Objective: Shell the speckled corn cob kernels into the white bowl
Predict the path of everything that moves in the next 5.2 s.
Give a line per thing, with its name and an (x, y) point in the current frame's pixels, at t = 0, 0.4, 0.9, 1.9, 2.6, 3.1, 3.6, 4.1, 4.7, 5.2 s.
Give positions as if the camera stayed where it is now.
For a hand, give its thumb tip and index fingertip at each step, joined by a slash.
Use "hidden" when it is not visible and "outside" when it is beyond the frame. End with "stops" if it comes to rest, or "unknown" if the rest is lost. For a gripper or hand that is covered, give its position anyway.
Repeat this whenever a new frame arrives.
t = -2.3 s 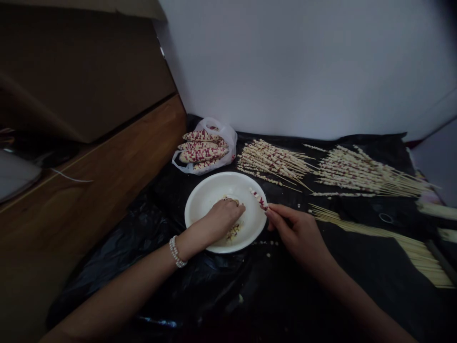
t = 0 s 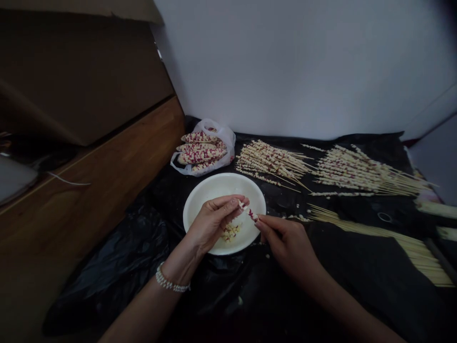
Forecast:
bamboo skewer threaded with kernels: (253, 215) (253, 214) (253, 216) (252, 213) (232, 198) (282, 147) (281, 157) hidden hidden hidden
left hand: (240, 201)/(243, 199) (244, 201)/(247, 198) (251, 206)/(255, 209) (254, 210)/(261, 206) (225, 190)/(229, 185) (267, 221)/(271, 214) (267, 226)/(275, 225) (266, 227)/(274, 226) stops
right hand: (258, 222)/(252, 234) (257, 220)/(249, 230) (257, 221)/(249, 233) (257, 220)/(256, 236) (261, 225)/(262, 245) (298, 191)/(293, 195) (292, 173)/(294, 172) (298, 179)/(298, 185) (287, 169)/(291, 162) (283, 186)/(286, 182)

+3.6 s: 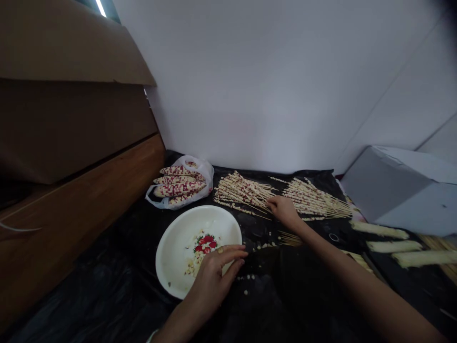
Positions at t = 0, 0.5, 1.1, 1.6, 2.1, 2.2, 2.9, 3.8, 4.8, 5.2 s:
white bowl with red flower: (199, 251) (199, 251) (199, 251) (199, 251) (199, 251) (199, 251) (199, 251) (210, 255) (197, 217) (218, 217)
small heap of loose corn kernels: (194, 265) (194, 265) (194, 265) (194, 265) (194, 265) (194, 265) (194, 265) (213, 265) (215, 227) (225, 223)
left hand: (244, 259)/(251, 257) (243, 260)/(250, 258) (242, 259)/(250, 259) (240, 259)/(249, 258) (240, 260)/(248, 259) (240, 260)/(248, 259) (241, 261)/(249, 259) (187, 236)/(190, 233) (173, 221)/(169, 209) (187, 226)/(183, 207)
right hand: (264, 205)/(266, 204) (270, 210)/(270, 215) (260, 200)/(263, 194) (258, 217)/(261, 212) (262, 208)/(260, 206) (260, 207)/(259, 202) (248, 214)/(250, 206) (239, 220)/(235, 219) (268, 227)/(252, 230) (257, 225)/(243, 226)

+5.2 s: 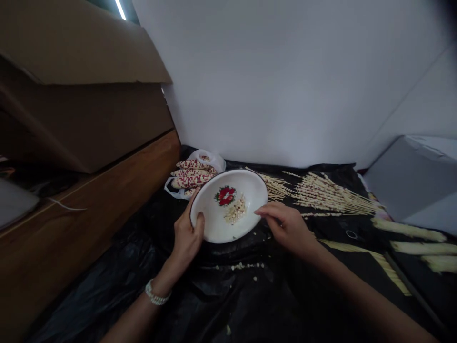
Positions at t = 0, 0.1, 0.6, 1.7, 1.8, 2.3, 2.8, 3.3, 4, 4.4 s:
white bowl with red flower: (228, 205) (237, 205) (264, 203) (205, 207) (206, 210) (209, 209) (209, 209) (209, 209) (224, 246) (222, 241)
small heap of loose corn kernels: (236, 211) (244, 215) (275, 229) (282, 272) stops
left hand: (200, 212)/(196, 196) (208, 212)/(205, 193) (231, 208)/(228, 190) (187, 214)/(180, 203) (187, 215)/(180, 205) (189, 238)/(190, 241) (198, 243)/(195, 247) (179, 231)/(177, 243) (192, 247)/(190, 246) (170, 196)/(181, 207)
right hand: (266, 214)/(253, 214) (263, 210)/(249, 206) (288, 216)/(270, 204) (281, 242)/(273, 237) (275, 246)/(268, 240) (212, 281)/(213, 280) (238, 323)/(228, 300) (282, 288)/(267, 266) (255, 244)/(257, 228) (238, 202)/(237, 196)

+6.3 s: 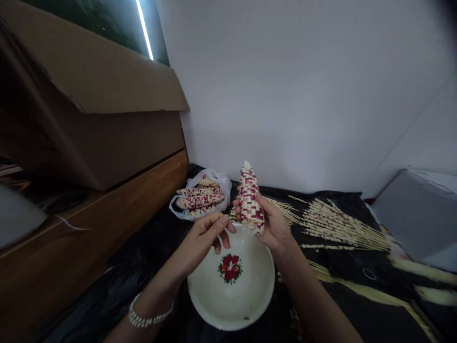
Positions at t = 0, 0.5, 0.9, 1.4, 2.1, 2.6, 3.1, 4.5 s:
speckled purple and white corn cob: (249, 198) (263, 207) (264, 207) (258, 209) (251, 208) (257, 206) (254, 208) (254, 208)
left hand: (230, 215)/(232, 232) (240, 218)/(253, 248) (245, 225)/(258, 227) (258, 231)/(258, 226) (241, 245)/(245, 248) (250, 236)/(248, 244) (245, 243)/(249, 246) (244, 244)/(248, 244)
right hand: (253, 192)/(241, 196) (267, 192)/(252, 195) (262, 196)/(250, 197) (254, 197)/(247, 202) (239, 205)/(243, 206) (246, 198)/(248, 202) stops

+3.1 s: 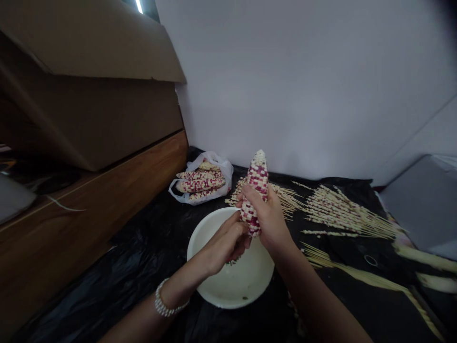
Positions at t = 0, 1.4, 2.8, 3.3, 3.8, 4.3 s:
left hand: (245, 229)/(249, 232) (244, 230)/(247, 230) (250, 220)/(252, 225) (244, 226)/(248, 236) (249, 215)/(248, 228) (255, 221)/(252, 225)

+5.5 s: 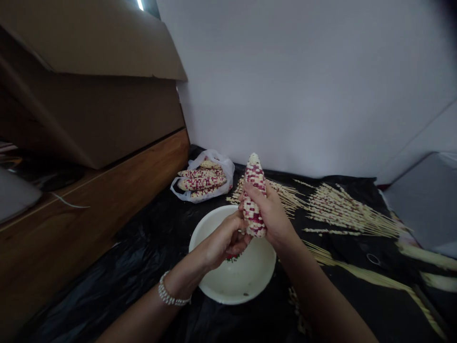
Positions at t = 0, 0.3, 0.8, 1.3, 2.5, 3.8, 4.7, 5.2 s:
speckled purple and white corn cob: (255, 195) (256, 195) (252, 195) (261, 192) (276, 187) (268, 192) (272, 188) (269, 187)
left hand: (250, 225)/(251, 224) (251, 223)/(251, 226) (242, 226)/(245, 227) (242, 215)/(242, 211) (302, 319)/(305, 320) (254, 223)/(252, 223) (255, 219)/(252, 234) (257, 215)/(254, 198)
right hand: (245, 183)/(248, 187) (246, 181)/(248, 188) (239, 187)/(246, 186) (255, 178)/(254, 182) (281, 166)/(269, 172) (268, 170)/(261, 178) (273, 168)/(269, 177) (271, 170)/(268, 176)

